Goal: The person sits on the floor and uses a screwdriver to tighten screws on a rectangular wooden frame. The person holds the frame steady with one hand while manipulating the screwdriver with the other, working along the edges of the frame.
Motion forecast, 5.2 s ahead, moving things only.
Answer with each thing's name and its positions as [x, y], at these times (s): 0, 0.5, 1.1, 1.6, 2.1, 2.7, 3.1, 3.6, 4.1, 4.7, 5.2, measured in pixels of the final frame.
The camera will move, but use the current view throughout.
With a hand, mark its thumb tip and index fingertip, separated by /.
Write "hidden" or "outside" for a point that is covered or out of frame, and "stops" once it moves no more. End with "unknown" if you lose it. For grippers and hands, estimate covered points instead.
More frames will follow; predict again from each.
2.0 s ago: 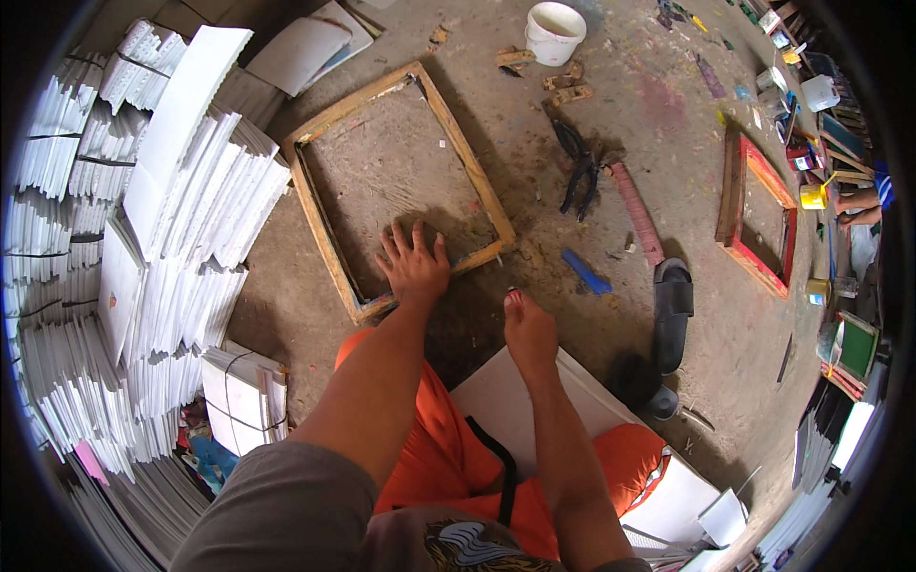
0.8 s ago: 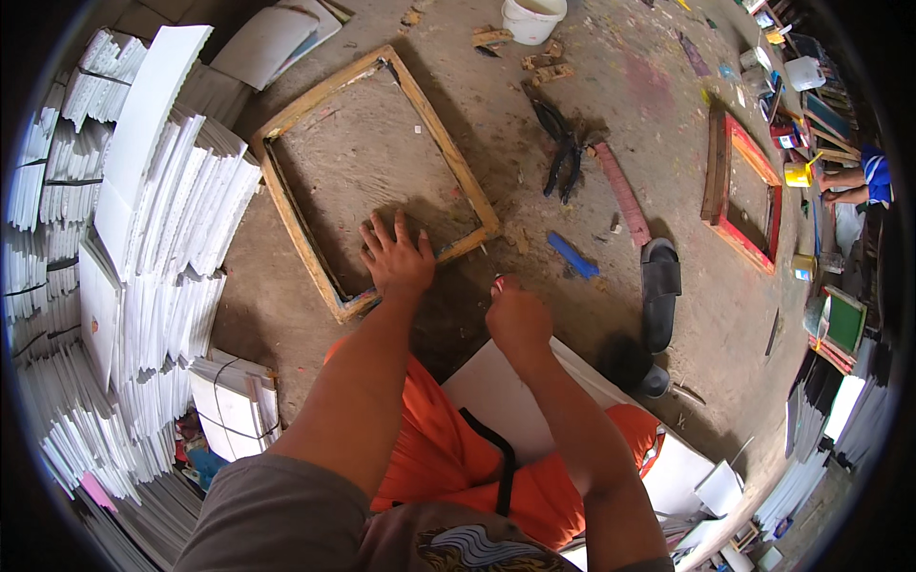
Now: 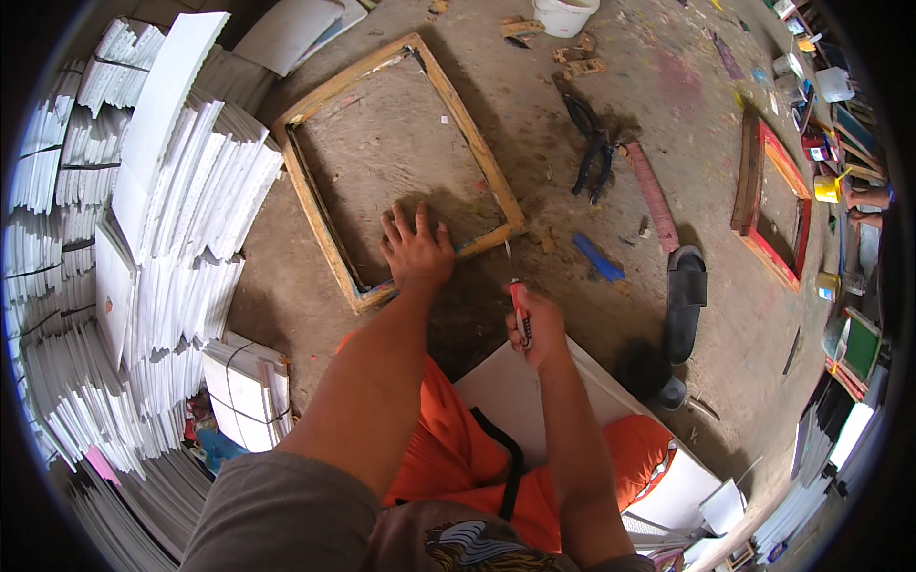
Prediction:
right hand: [523, 287]/[504, 298] [510, 293]/[520, 286] [510, 291]/[523, 296] [505, 291]/[517, 293] [506, 298]/[511, 296] [509, 300]/[524, 292] [506, 294]/[516, 304] [504, 292]/[499, 299] [499, 301]/[509, 297] stops

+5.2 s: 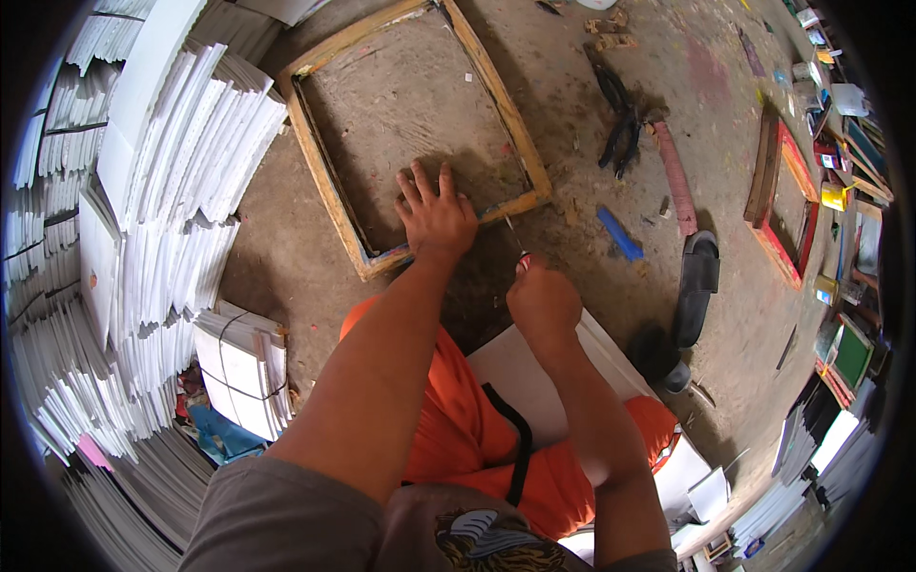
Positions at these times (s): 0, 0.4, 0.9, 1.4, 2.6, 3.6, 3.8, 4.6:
red-handled screwdriver: [524, 259] [528, 261] [526, 259] [512, 266] [514, 263] [496, 269] stops
plain rectangular wooden frame: [414, 130] [415, 130] [416, 130] [414, 131] [416, 133] [413, 132] [415, 129] [421, 112]
left hand: [460, 196]/[442, 164] [458, 194]/[441, 164] [459, 197]/[442, 165] [456, 194]/[439, 163] [459, 195]/[443, 164] [453, 189]/[438, 163] [457, 186]/[439, 161] [424, 233]/[428, 201]
right hand: [521, 271]/[534, 271] [522, 273]/[534, 271] [521, 268]/[531, 270] [505, 264]/[494, 274] [510, 276]/[523, 281] [497, 263]/[481, 271] [514, 258]/[487, 261] [503, 256]/[486, 261]

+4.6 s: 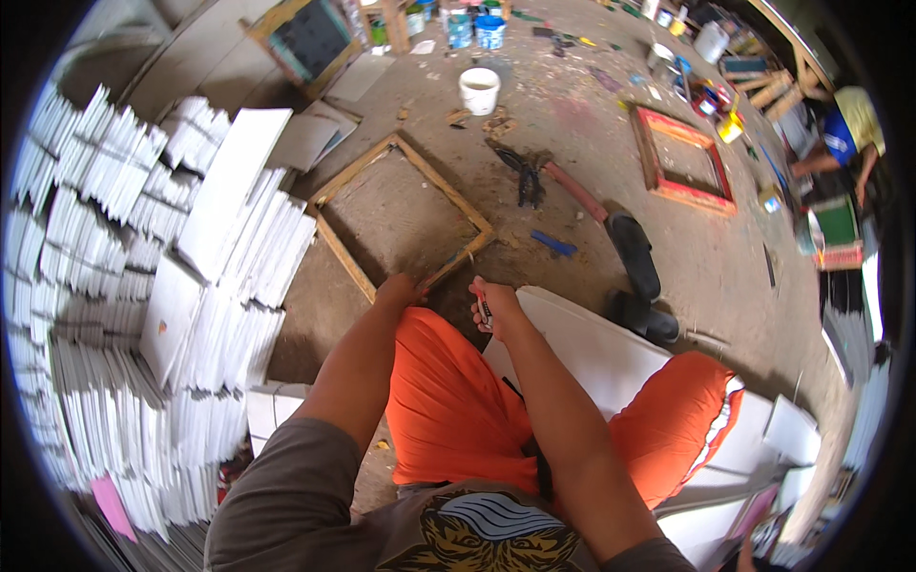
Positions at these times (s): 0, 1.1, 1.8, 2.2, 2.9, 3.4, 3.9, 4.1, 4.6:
red-handled screwdriver: [478, 290] [498, 293] [493, 264] [502, 276] [537, 276] [529, 271] stops
plain rectangular wooden frame: [401, 219] [401, 221] [398, 225] [408, 223] [418, 240] stops
left hand: [425, 303]/[421, 282] [427, 302]/[418, 285] [417, 311]/[405, 303] [429, 308]/[415, 304] [469, 308]/[460, 311] [476, 299]/[459, 303] [446, 278]/[424, 282] [450, 277]/[427, 281] [455, 275]/[429, 279]
right hand: [476, 276]/[468, 289] [496, 280]/[490, 294] [487, 253]/[486, 267] [493, 265]/[495, 279] [532, 274]/[534, 283] [529, 277]/[530, 271] stops

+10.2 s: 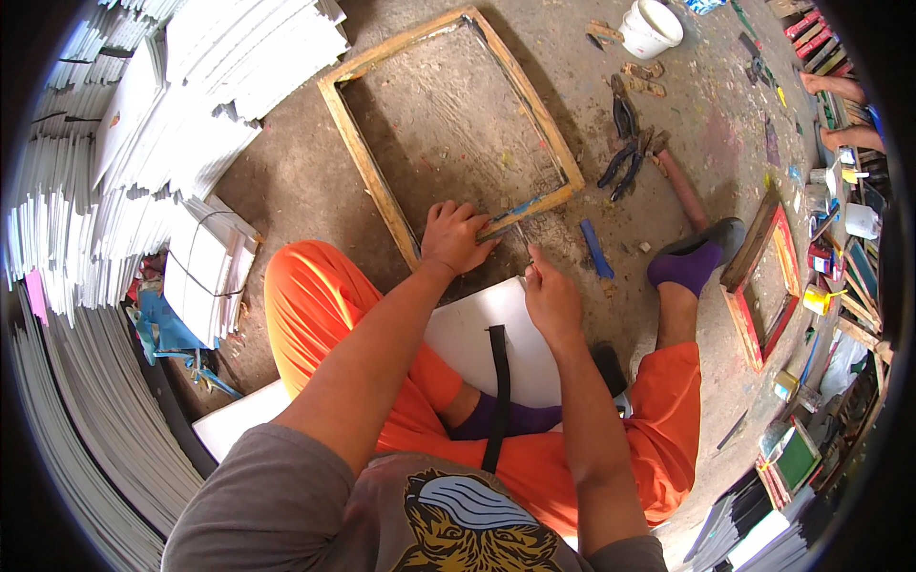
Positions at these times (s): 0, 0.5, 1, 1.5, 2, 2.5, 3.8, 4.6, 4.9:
red-handled screwdriver: [530, 255] [530, 255] [522, 256] [526, 260] [522, 259] [520, 259] [514, 276] [515, 264] [516, 266]
right hand: [530, 271]/[532, 251] [533, 267]/[533, 243] [517, 263]/[524, 246] [522, 268]/[523, 246] [521, 273]/[523, 251] [520, 272]/[525, 253] [526, 262]/[510, 262] [513, 276]/[518, 254] [514, 277]/[518, 252]

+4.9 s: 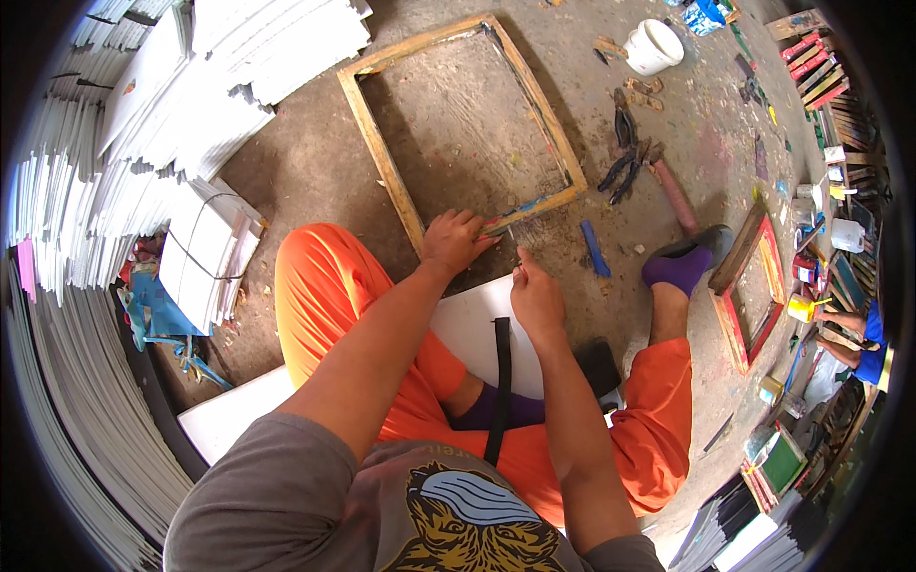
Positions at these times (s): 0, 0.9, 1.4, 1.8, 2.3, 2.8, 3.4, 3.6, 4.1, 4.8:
red-handled screwdriver: [520, 262] [518, 260] [523, 269] [523, 265] [516, 264] [505, 259] [508, 260] [506, 275] [535, 270] [529, 236]
plain rectangular wooden frame: [461, 137] [466, 137] [462, 136] [464, 135] [462, 137] [459, 137] [464, 134] [457, 136] [467, 120] [470, 118]
left hand: [493, 241]/[481, 226] [493, 240]/[480, 227] [492, 242]/[481, 228] [492, 241]/[481, 226] [490, 244]/[479, 227] [489, 245]/[480, 227] [490, 242]/[479, 227] [487, 241]/[477, 226] [500, 220]/[493, 203] [482, 232]/[471, 215]
right hand: [518, 272]/[522, 250] [512, 265]/[517, 245] [517, 267]/[515, 256] [514, 273]/[518, 251] [514, 276]/[517, 253] [506, 276]/[512, 253] [501, 274]/[512, 249] [511, 260]/[498, 254] [527, 272]/[533, 248] [530, 247]/[530, 225]

